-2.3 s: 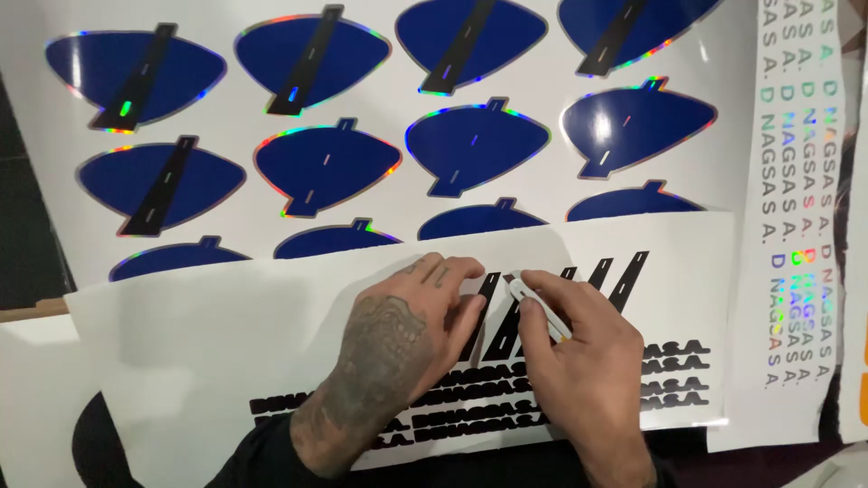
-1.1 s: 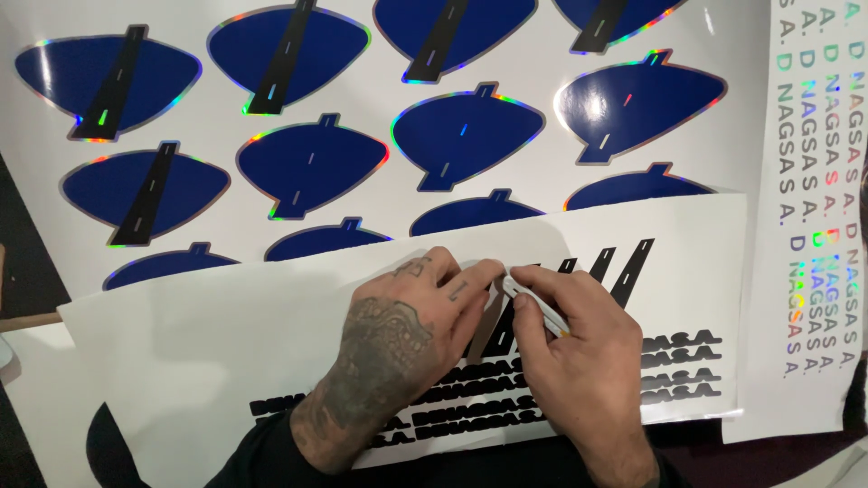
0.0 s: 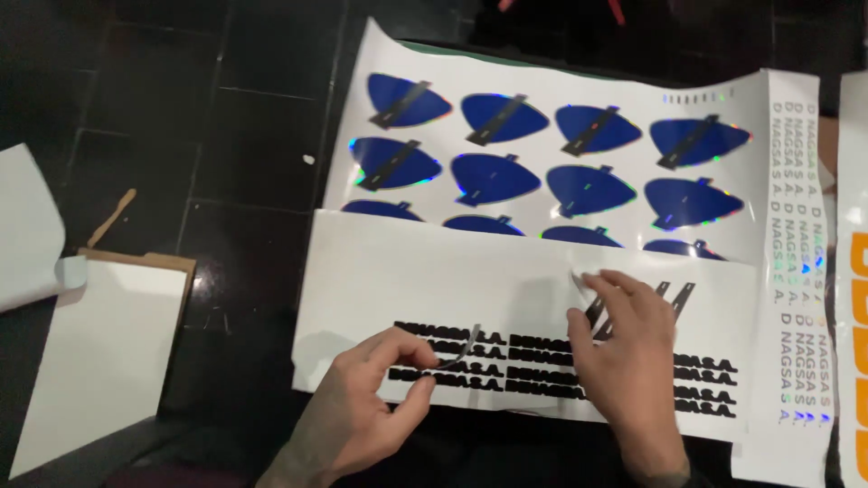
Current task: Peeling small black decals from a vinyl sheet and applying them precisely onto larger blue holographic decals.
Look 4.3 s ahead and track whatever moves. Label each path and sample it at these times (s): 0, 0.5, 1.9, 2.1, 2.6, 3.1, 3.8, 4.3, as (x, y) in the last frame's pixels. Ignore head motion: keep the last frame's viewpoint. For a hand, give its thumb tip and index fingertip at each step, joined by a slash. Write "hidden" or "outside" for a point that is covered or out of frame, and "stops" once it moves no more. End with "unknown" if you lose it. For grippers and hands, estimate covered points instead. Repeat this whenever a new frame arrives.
white and yellow utility knife: (583, 286) (495, 282) stops
black road-shaped decal: (461, 352) (441, 378) (489, 304) (485, 235) (474, 195) (475, 203) stops
left hand: (425, 379)/(422, 366) (418, 399)/(420, 379) (464, 328)/(465, 317) (460, 252)/(453, 235) (447, 202)/(450, 202) (450, 209)/(446, 200) (446, 213)/(445, 209) (445, 212)/(446, 210)
right hand: (576, 314)/(586, 278) (438, 416)/(435, 369) (521, 298)/(525, 284) (514, 224)/(519, 210) (498, 183)/(504, 171) (499, 184)/(506, 174) stops

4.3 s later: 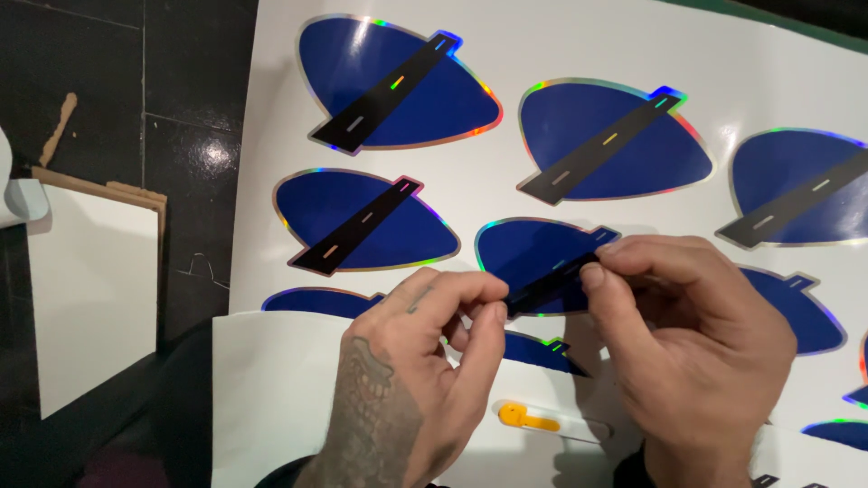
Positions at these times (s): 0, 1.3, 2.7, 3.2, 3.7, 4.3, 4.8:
black road-shaped decal: (549, 285) (562, 274) (563, 259) stops
left hand: (495, 311)/(498, 300) (511, 304)/(478, 270) (514, 305)/(483, 262) stops
right hand: (600, 274)/(617, 253) (601, 261)/(713, 211) (615, 258)/(723, 214) (615, 257)/(721, 215) (617, 256)/(726, 218) (612, 253)/(719, 210) (605, 254)/(710, 210)

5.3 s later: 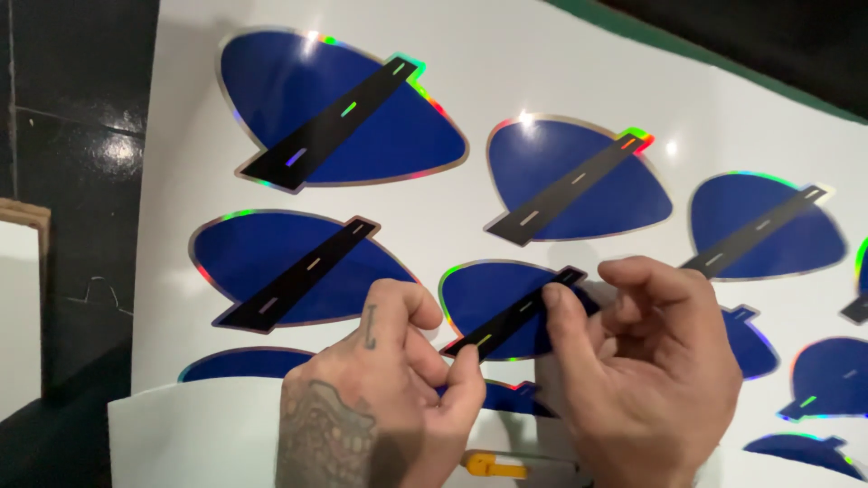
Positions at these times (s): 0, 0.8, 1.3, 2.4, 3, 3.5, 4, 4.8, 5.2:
white and yellow utility knife: (522, 468) (522, 468) (522, 468) (522, 468) (522, 468) (611, 453) (643, 439) (624, 440) (590, 402)
black road-shaped decal: (517, 316) (525, 308) (515, 297) (520, 296) (526, 300) stops
left hand: (463, 357)/(428, 314) (443, 389)/(421, 297) (442, 377)/(419, 283) (442, 369)/(422, 275) (426, 380)/(448, 326) outside (437, 473)/(429, 401) (478, 436)/(472, 358) (458, 439)/(444, 377)
right hand: (556, 298)/(610, 273) (573, 252)/(635, 267) (491, 302)/(568, 284) (466, 316)/(562, 280) (510, 467)/(517, 441) (610, 474)/(608, 454) (645, 467)/(594, 415) (615, 439)/(611, 407) (609, 436)/(616, 374)

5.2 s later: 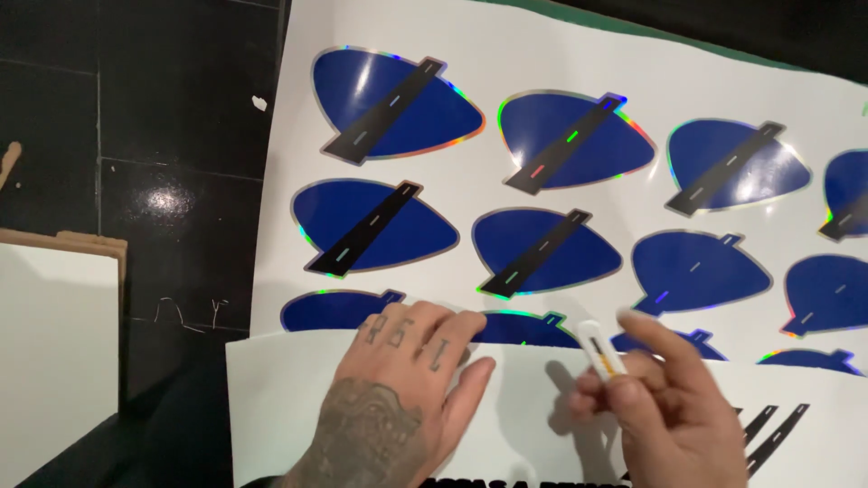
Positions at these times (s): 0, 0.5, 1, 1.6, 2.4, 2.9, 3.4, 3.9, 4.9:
white and yellow utility knife: (602, 355) (554, 338) (553, 336) (548, 333) (557, 335) (543, 318) (536, 312) (533, 309) (568, 325)
left hand: (488, 373)/(473, 325) (488, 342)/(479, 314) (496, 339)/(486, 310) (496, 335)/(487, 304) (497, 328)/(497, 287) (499, 357)/(504, 311) (494, 352)/(508, 302) (495, 354)/(509, 300) (495, 357)/(485, 302)
right hand: (620, 381)/(624, 330) (555, 343)/(553, 350) (559, 331)/(545, 345) (558, 330)/(541, 343) (576, 344)/(553, 356) (538, 340)/(551, 308) (536, 329)/(546, 299) (532, 327)/(545, 297) (528, 340)/(515, 299)

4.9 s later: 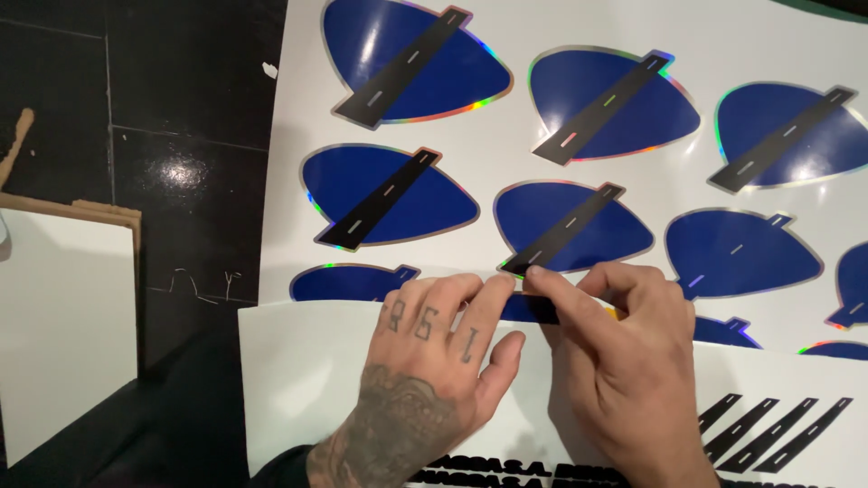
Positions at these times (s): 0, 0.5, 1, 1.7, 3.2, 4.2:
white and yellow utility knife: (597, 308) (577, 275) (561, 289) (523, 362) (580, 216) (572, 215)
black road-shaped decal: (564, 229) (564, 229) (548, 222) (541, 225) (540, 212) (543, 211)
left hand: (515, 340)/(506, 280) (517, 304)/(503, 268) (505, 293)/(503, 263) (503, 280)/(486, 239) (484, 262)/(501, 228) (485, 263)/(501, 228)
right hand: (551, 323)/(539, 278) (582, 290)/(576, 252) (565, 309)/(570, 267) (511, 366)/(501, 312) (512, 229)/(577, 207) (511, 235)/(572, 201)

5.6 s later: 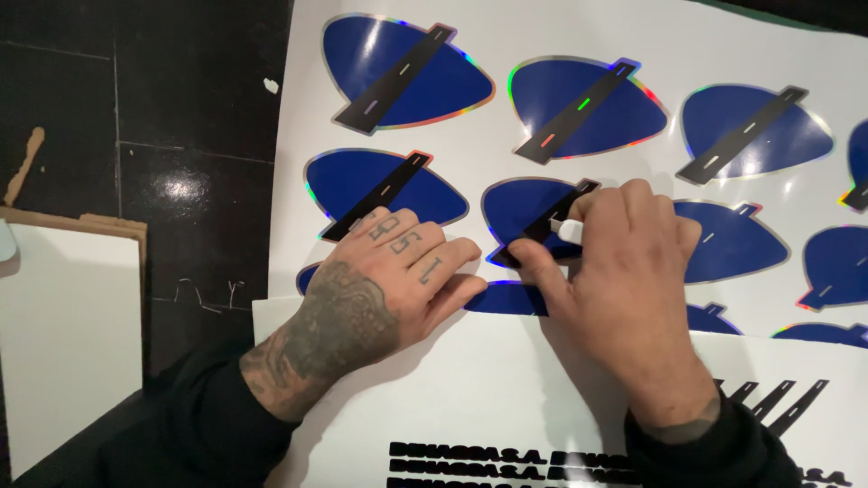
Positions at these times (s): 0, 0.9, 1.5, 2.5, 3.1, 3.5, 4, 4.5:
white and yellow utility knife: (571, 232) (577, 229) (571, 225) (571, 222) (570, 217) (572, 220) (576, 219) (567, 207)
black road-shaped decal: (547, 222) (550, 217) (558, 213) (544, 215) (537, 216) stops
left hand: (483, 288)/(467, 256) (503, 279)/(491, 245) (503, 258)/(507, 242) (493, 272)/(492, 240) (460, 261)/(462, 206) (459, 263)/(461, 208) (459, 267)/(498, 238) (452, 274)/(487, 251)
right hand: (516, 253)/(572, 217) (532, 233)/(572, 215) (531, 235)/(574, 213) (522, 227)/(566, 214) (503, 241)/(571, 201) (498, 258)/(569, 206) (527, 230)/(569, 207) (515, 249)/(569, 195)

